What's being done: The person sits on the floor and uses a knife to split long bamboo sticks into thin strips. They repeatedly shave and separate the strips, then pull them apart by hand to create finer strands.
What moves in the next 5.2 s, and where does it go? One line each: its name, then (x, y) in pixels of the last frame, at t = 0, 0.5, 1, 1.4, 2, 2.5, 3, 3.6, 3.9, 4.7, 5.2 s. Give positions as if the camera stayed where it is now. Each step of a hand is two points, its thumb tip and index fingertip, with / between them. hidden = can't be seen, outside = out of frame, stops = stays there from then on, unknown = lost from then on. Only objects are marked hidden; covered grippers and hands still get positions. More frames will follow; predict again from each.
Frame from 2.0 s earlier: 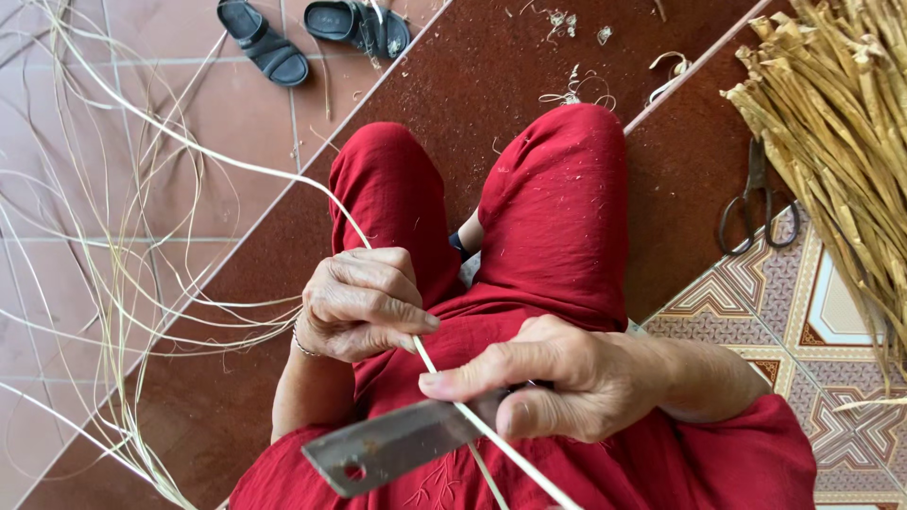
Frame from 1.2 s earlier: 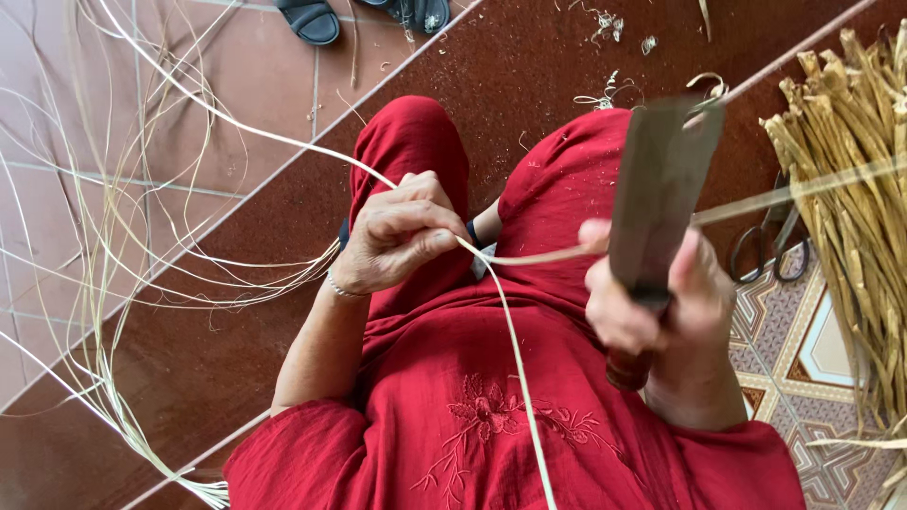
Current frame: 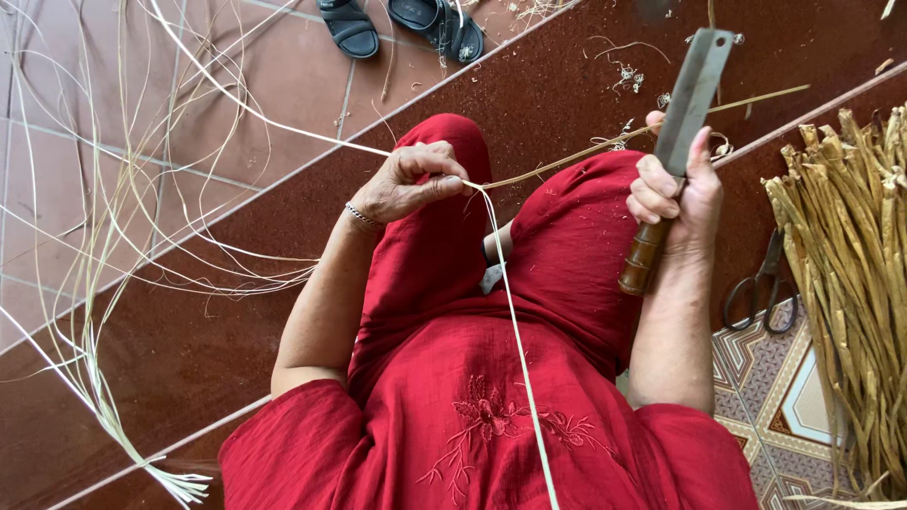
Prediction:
cleaver knife with wooden handle: (675, 156) (682, 140) (723, 146) (650, 184) (831, 222) (880, 282) (900, 312) outside (865, 283) outside (679, 221)
long pale bamboo strip: (475, 186) (463, 160) (457, 130) (571, 134) (679, 183) (747, 229) (738, 343) (681, 270) (640, 268) (622, 202) (603, 201)
left hand: (462, 186)/(464, 187) (449, 162)/(450, 163) (448, 136)/(451, 135) (558, 139)/(558, 134) (654, 193)/(658, 192) (716, 226)/(726, 210) (702, 340)/(720, 313) (653, 262)/(641, 255) (638, 264)/(627, 255) (578, 204)/(575, 200) (562, 198)/(563, 184)
right hand: (719, 130)/(657, 130) (731, 105)/(662, 96) (779, 120)/(698, 86) (703, 161)/(611, 138) outside/(789, 170) outside/(811, 254) outside/(818, 447) outside/(828, 357) (902, 294)/(800, 263) outside/(864, 213) (728, 229)/(649, 209)

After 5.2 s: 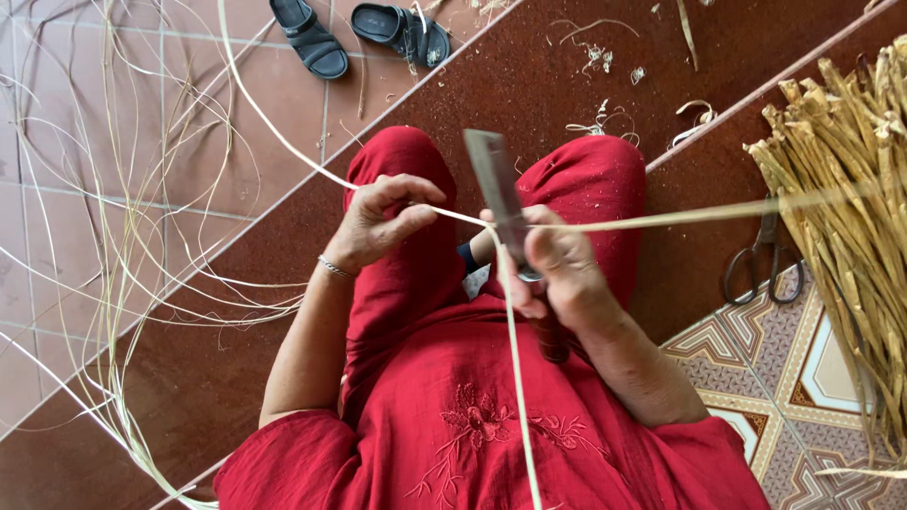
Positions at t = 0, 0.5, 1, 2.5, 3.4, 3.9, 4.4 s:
cleaver knife with wooden handle: (510, 229) (549, 176) (575, 131) (573, 202) (571, 257) (569, 294) (640, 190)
long pale bamboo strip: (456, 215) (418, 179) (401, 148) (502, 187) (398, 353) (441, 245) (441, 214)
left hand: (431, 213)/(433, 200) (405, 183)/(406, 183) (394, 150)/(395, 149) (483, 191)/(488, 192) (402, 360)/(410, 323) (422, 239)/(419, 234) (425, 217)/(429, 206)
right hand: (544, 235)/(492, 220) (585, 150)/(512, 157) (609, 99)/(542, 105) (609, 188)/(534, 172) (502, 406)/(439, 376) (600, 302)/(516, 286) (675, 198)/(589, 179)

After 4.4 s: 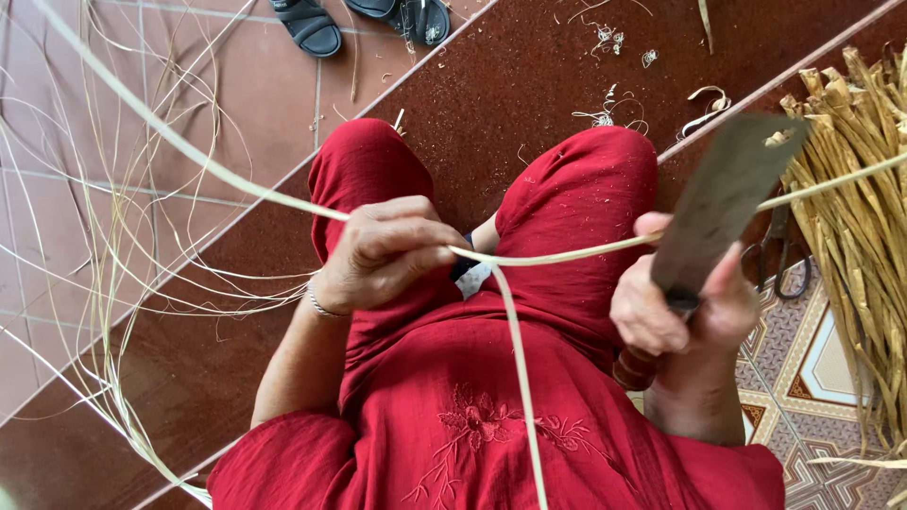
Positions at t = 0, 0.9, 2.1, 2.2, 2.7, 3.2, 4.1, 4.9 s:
cleaver knife with wooden handle: (704, 234) (668, 213) (573, 130) (581, 119) (611, 87) (539, 98) (514, 145) (468, 155)
long pale bamboo strip: (468, 254) (473, 193) (451, 141) (457, 130) (448, 91) (477, 55) (447, 143) (420, 140)
left hand: (449, 255)/(453, 242) (461, 200)/(464, 197) (440, 150)/(434, 146) (442, 141)/(435, 137) (451, 94)/(416, 98) (475, 42)/(468, 38) (438, 122)/(439, 136) (418, 134)/(424, 135)
right hand: (746, 244)/(643, 218) (681, 259)/(603, 163) (611, 103)/(540, 110) (622, 87)/(551, 97) (655, 59)/(577, 59) (564, 71)/(512, 56) (532, 124)/(488, 123) (476, 121)/(437, 129)

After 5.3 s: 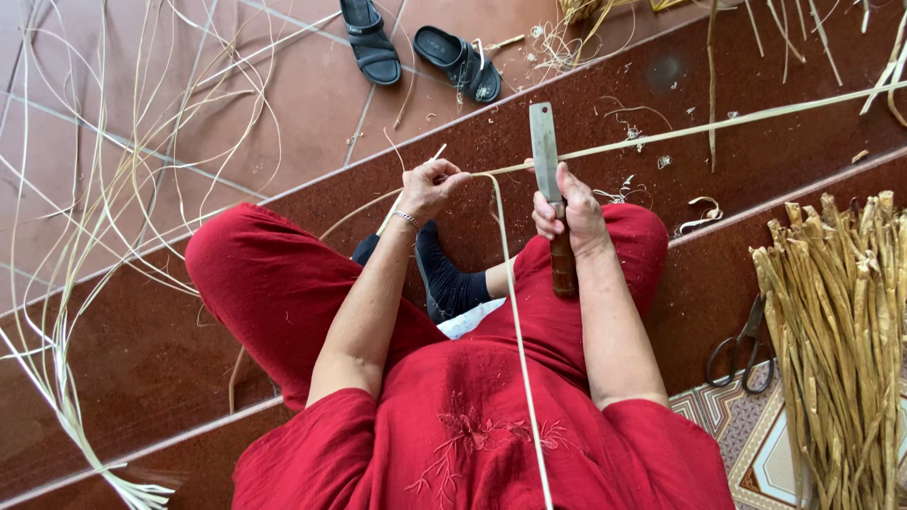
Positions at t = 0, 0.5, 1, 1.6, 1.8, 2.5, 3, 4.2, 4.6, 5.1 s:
cleaver knife with wooden handle: (550, 191) (546, 190) (572, 194) (615, 252) (542, 396) (678, 393) (719, 245) (556, 204) (593, 192) (595, 180)
long pale bamboo strip: (485, 173) (475, 170) (544, 156) (541, 228) (489, 344) (526, 280) (490, 198) (531, 187) (517, 172) (495, 166)
left hand: (480, 168)/(472, 167) (468, 166)/(465, 164) (528, 157)/(524, 153) (504, 231)/(500, 225) (445, 330)/(439, 289) (429, 209)/(434, 194) (476, 196)/(469, 186) (522, 190)/(516, 184) (470, 169)/(467, 163) (490, 166)/(484, 164)
right hand: (563, 148)/(517, 151) (559, 142)/(515, 144) (603, 170)/(544, 155) (653, 261)/(578, 228) (637, 410)/(557, 367) (700, 382)/(616, 349) (745, 258)/(670, 225) (583, 202)/(537, 185) (625, 187)/(576, 177) (625, 162)/(575, 159)

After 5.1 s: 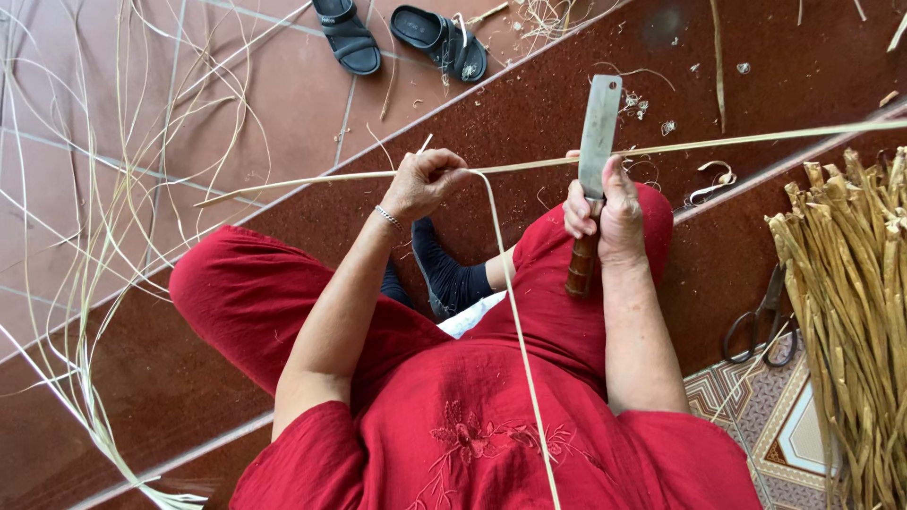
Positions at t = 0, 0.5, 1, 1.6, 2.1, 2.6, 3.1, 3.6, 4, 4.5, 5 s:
cleaver knife with wooden handle: (592, 177) (588, 168) (576, 224) (591, 278) (561, 480) (658, 433) (717, 272) (619, 263) (600, 253) (614, 228) (613, 214)
long pale bamboo strip: (482, 170) (461, 164) (517, 190) (577, 257) (327, 314) (535, 340) (499, 224) (539, 225) (524, 227) (514, 209) (524, 201)
left hand: (476, 170)/(471, 167) (450, 162)/(440, 160) (459, 183)/(451, 177) (563, 260)/(551, 252) (412, 394)/(401, 376) (416, 246)/(419, 237) (461, 211)/(457, 202) (516, 223)/(511, 212) (454, 197)/(447, 188) (467, 192)/(457, 195) (483, 193)/(480, 191)
right hand: (623, 155)/(569, 154) (620, 130)/(566, 133) (605, 212)/(560, 183) (627, 288)/(565, 251) (566, 494)/(541, 467) (696, 462)/(626, 412) (747, 293)/(675, 263) (648, 310)/(589, 236) (634, 261)/(570, 233) (651, 224)/(579, 213) (649, 198)/(588, 197)

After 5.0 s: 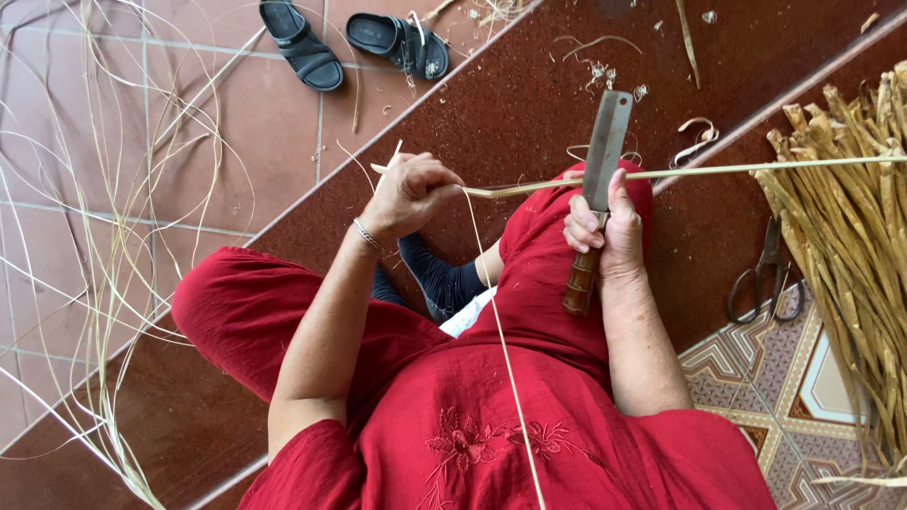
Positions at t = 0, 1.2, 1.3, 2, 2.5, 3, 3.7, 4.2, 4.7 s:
cleaver knife with wooden handle: (597, 191) (529, 210) (534, 205) (512, 223) (525, 213) (523, 197) (533, 196) (589, 215) (751, 177)
long pale bamboo strip: (503, 193) (571, 181) (592, 175) (626, 185) (657, 171) (663, 150) (683, 144) (728, 174) (768, 197)
left hand: (460, 192)/(457, 190) (470, 170)/(467, 182) (471, 168)/(473, 177) (475, 202)/(473, 196) (485, 190)/(479, 186) (462, 155)/(461, 161) (356, 149)/(351, 144) (370, 169)/(377, 160) (248, 252)/(245, 226)
right hand: (631, 168)/(568, 177) (552, 174)/(500, 178) (557, 168)/(504, 172) (529, 192)/(482, 196) (539, 166)/(495, 188) (531, 136)/(493, 167) (528, 135)/(486, 150) (610, 178)/(576, 133) (811, 167)/(772, 112)

